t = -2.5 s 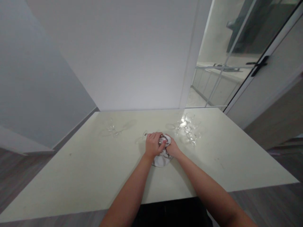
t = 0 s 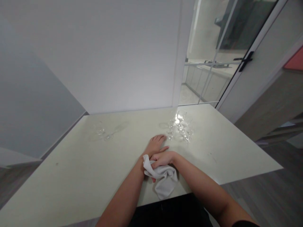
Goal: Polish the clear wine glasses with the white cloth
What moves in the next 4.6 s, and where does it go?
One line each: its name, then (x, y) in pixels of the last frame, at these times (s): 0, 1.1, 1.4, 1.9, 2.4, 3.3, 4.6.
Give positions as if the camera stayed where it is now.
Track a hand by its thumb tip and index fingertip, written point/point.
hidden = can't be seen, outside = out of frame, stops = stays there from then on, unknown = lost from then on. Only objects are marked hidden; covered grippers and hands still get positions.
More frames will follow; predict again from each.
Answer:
white cloth: (163, 178) (165, 178) (166, 177) (166, 177) (167, 177) (167, 177) (161, 160)
clear wine glass: (168, 133) (173, 131) (173, 130) (173, 130) (173, 130) (173, 130) hidden
left hand: (167, 147)/(166, 139) (169, 147)/(173, 138) (174, 150)/(174, 137) (174, 149)/(173, 137) (175, 149)/(174, 137) (174, 149)/(173, 136) (106, 127)/(79, 131)
right hand: (148, 171)/(149, 174) (151, 170)/(152, 174) (151, 169)/(153, 172) (152, 169)/(154, 171) (152, 168)/(154, 172) (152, 168)/(154, 173) (153, 147)/(143, 152)

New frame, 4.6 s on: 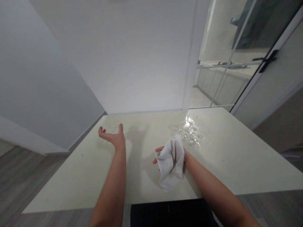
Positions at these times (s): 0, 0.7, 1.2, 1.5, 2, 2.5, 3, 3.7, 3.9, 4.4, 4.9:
white cloth: (171, 161) (173, 156) (174, 153) (172, 149) (171, 147) (170, 145) (169, 147) (167, 147) (167, 147) (168, 147) (171, 144)
clear wine glass: (112, 131) (143, 131) (165, 140) (164, 140) (164, 139) (164, 139) (165, 140) stops
left hand: (121, 126)/(101, 128) (152, 131)/(145, 128) (173, 147)/(169, 135) (169, 146)/(166, 135) (168, 145)/(165, 134) (166, 142)/(165, 134) (166, 142)/(165, 133) (165, 143)/(164, 133) (164, 143)/(165, 132) (164, 142)/(162, 134) (169, 138)/(169, 142)

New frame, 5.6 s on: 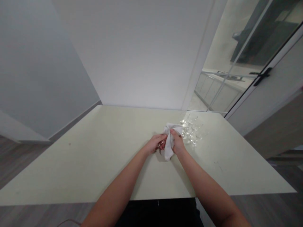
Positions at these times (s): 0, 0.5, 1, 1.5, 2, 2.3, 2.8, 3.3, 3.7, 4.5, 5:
left hand: (168, 137)/(166, 142) (170, 141)/(166, 142) (169, 140)/(164, 142) (169, 139)/(165, 144) (168, 138)/(164, 145) (164, 139)/(165, 135) (161, 137)/(162, 133) (159, 135)/(158, 136) (159, 135)/(157, 137) (166, 144)/(163, 137) (166, 144)/(162, 138)

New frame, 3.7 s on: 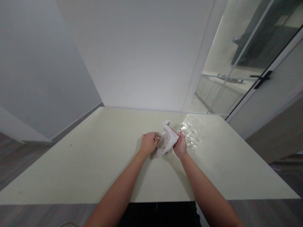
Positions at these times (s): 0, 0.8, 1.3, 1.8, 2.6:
white cloth: (168, 139) (168, 148) (169, 149) (167, 153) (167, 153)
left hand: (159, 137)/(157, 139) (166, 146)/(163, 139) stops
right hand: (180, 131)/(169, 128) (165, 141)/(168, 140) (165, 144)/(166, 142) stops

